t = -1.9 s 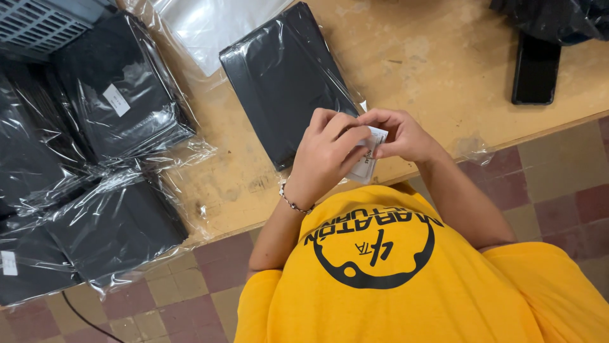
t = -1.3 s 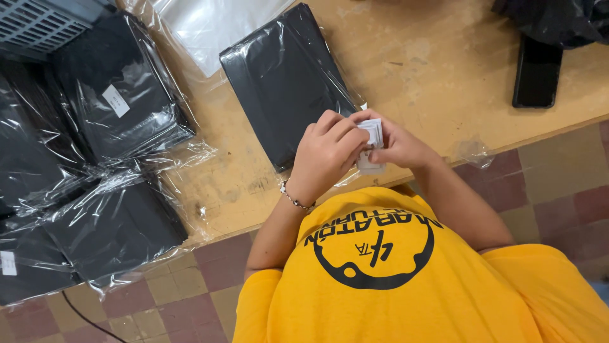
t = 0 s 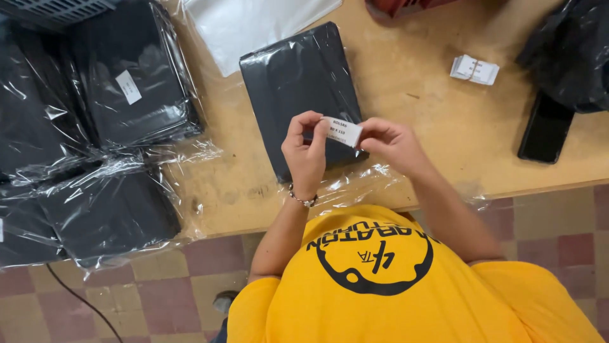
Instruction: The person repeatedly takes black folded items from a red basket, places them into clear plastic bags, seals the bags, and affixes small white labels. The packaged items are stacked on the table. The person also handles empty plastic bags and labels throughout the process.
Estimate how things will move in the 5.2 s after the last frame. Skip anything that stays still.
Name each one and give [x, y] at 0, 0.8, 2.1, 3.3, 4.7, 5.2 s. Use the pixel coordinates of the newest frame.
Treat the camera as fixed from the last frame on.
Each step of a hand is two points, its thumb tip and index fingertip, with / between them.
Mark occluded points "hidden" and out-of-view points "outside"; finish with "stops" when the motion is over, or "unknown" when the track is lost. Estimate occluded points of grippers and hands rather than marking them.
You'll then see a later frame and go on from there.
small white label: [342, 131] [354, 141] hidden [320, 123] [109, 81] [86, 78]
small white label: hidden [363, 139] [408, 103] stops
black folded stack in clear bag: [301, 97] [301, 97] [303, 107] [311, 120] [110, 74] [100, 82]
left hand: [322, 122]/[321, 117] [342, 153]/[340, 148] [321, 184]/[315, 187] [305, 214]/[302, 219] [95, 143]/[87, 135] [94, 138]/[70, 138]
right hand: [361, 141]/[358, 127] [367, 134]/[367, 133] [329, 210]/[331, 206] [402, 180]/[412, 188] [168, 96]/[173, 71] [180, 109]/[187, 78]

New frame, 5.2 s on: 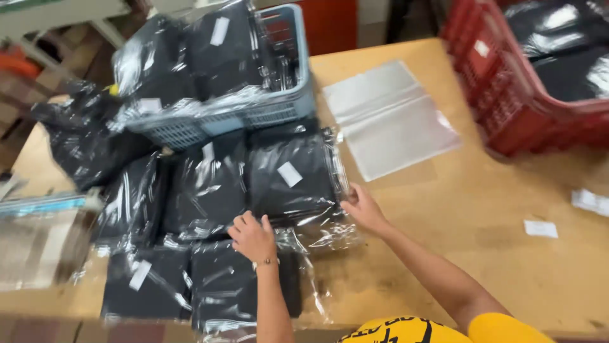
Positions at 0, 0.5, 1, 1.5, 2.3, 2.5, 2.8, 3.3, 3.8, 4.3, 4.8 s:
clear plastic bag: hidden hidden [372, 129] [387, 124] [383, 132] [385, 132] [386, 135] [388, 135] [387, 136] [389, 141] [397, 228]
left hand: [268, 217]/[255, 214] [384, 171]/[384, 161] [378, 158]/[374, 161] [403, 165]/[405, 160] [333, 99]/[327, 105] [327, 98]/[325, 99] [339, 97]/[329, 93] [332, 91]/[335, 92] [332, 92]/[336, 91] [343, 91]/[340, 96] [421, 234]/[417, 220]
right hand: [341, 206]/[349, 185] [436, 250]/[432, 241] [436, 211]/[432, 205] [406, 118]/[404, 125] [407, 143]/[408, 152] [406, 149]/[407, 157] [403, 157]/[406, 166] [401, 161]/[406, 168] [401, 164]/[404, 171] [405, 170]/[408, 176] [404, 258]/[403, 259]

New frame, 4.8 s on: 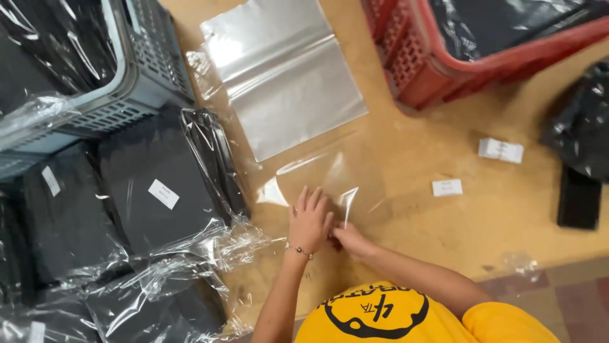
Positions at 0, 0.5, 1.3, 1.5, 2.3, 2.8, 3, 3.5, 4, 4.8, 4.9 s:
clear plastic bag: [319, 191] [284, 216] stops
bundle of folded black plastic: [504, 21] [504, 21] [504, 21] [483, 4] outside outside outside [380, 233] [365, 211] [361, 212] [363, 216]
left hand: [330, 213]/[326, 197] [348, 190]/[344, 171] outside [390, 19]/[373, 26] outside outside [571, 131]/[455, 36] [369, 275]/[336, 265] [341, 252]/[329, 250] [310, 221]/[309, 220] [310, 222]/[309, 217]
right hand: [324, 229]/[325, 228] [374, 235]/[370, 241] [470, 204]/[466, 212] [473, 199]/[473, 206] [486, 180]/[477, 186] outside/[489, 73] outside/[515, 121] [402, 147]/[393, 150] [408, 200]/[417, 184] [388, 213]/[405, 211] [390, 208]/[400, 208]

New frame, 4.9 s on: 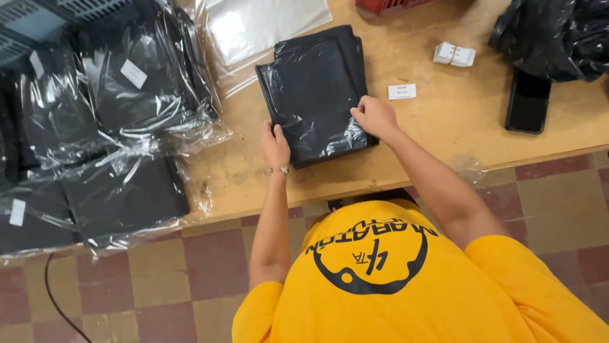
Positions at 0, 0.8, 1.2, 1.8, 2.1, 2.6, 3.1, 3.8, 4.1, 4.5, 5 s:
left hand: [277, 125]/[278, 123] [284, 140]/[283, 137] [289, 139]/[288, 153] [281, 134]/[281, 141] [285, 130]/[279, 132] [325, 132]/[315, 110] [340, 161]/[339, 142] [315, 164]/[328, 146] [315, 161]/[323, 142] [327, 163]/[316, 137] [339, 144]/[337, 134]
right hand: [349, 108]/[361, 111] [368, 116]/[375, 122] [363, 115]/[379, 117] [352, 132]/[367, 127] [345, 119]/[367, 114] [325, 140]/[322, 116] [382, 130]/[387, 135] [345, 112]/[348, 105] [352, 118]/[366, 115] [357, 122]/[366, 131] [363, 111]/[363, 127]

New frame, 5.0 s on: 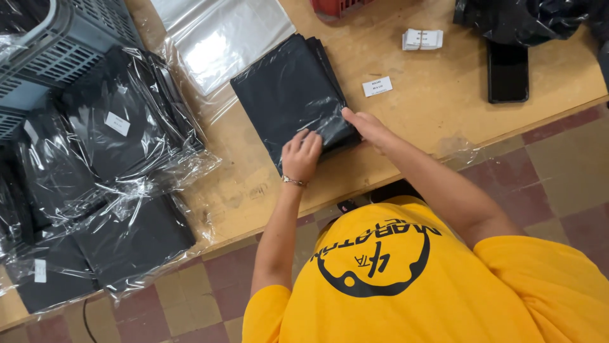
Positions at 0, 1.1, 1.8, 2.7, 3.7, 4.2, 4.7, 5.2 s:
bundle of folded black plastic: [292, 100] [289, 102] [293, 100] [296, 94] [298, 83] [315, 97] stops
left hand: [322, 145]/[318, 134] [283, 165]/[274, 172] [279, 163]/[274, 172] [280, 150]/[272, 144] [306, 149]/[304, 134] [330, 96]/[329, 68] outside outside
right hand: [339, 107]/[345, 122] [321, 97]/[335, 86] [345, 116]/[347, 112] [335, 92]/[338, 87] [349, 128]/[357, 111] [365, 151]/[364, 141] [417, 101]/[410, 96] [440, 53]/[426, 55]

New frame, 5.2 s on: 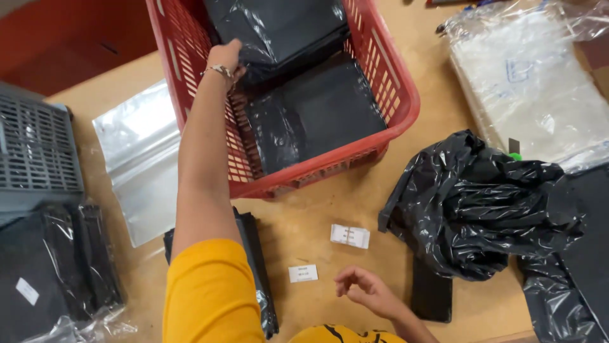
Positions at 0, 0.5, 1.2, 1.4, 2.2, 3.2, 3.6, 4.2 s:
clear plastic bag: [152, 267] [152, 267] [152, 267] [152, 267] [152, 267] [185, 274] [186, 246] [98, 324]
bundle of folded black plastic: [252, 272] [252, 272] [252, 272] [252, 272] [221, 286] [264, 299] [252, 310] outside
bundle of folded black plastic: [281, 29] outside [211, 286] [206, 295] [201, 300] [252, 311] [240, 322] outside
left hand: [238, 45]/[239, 54] outside [194, 331]/[194, 333] [197, 340]/outside [196, 319]/[178, 309] [198, 316]/[192, 302] [174, 270]/[176, 265] [60, 337]/outside
right hand: [349, 291]/[339, 281] [320, 256]/[245, 238] [247, 241]/[249, 233] [230, 235]/[240, 230] [238, 317]/[261, 276] [272, 299]/[287, 281] [261, 312]/[276, 288] outside

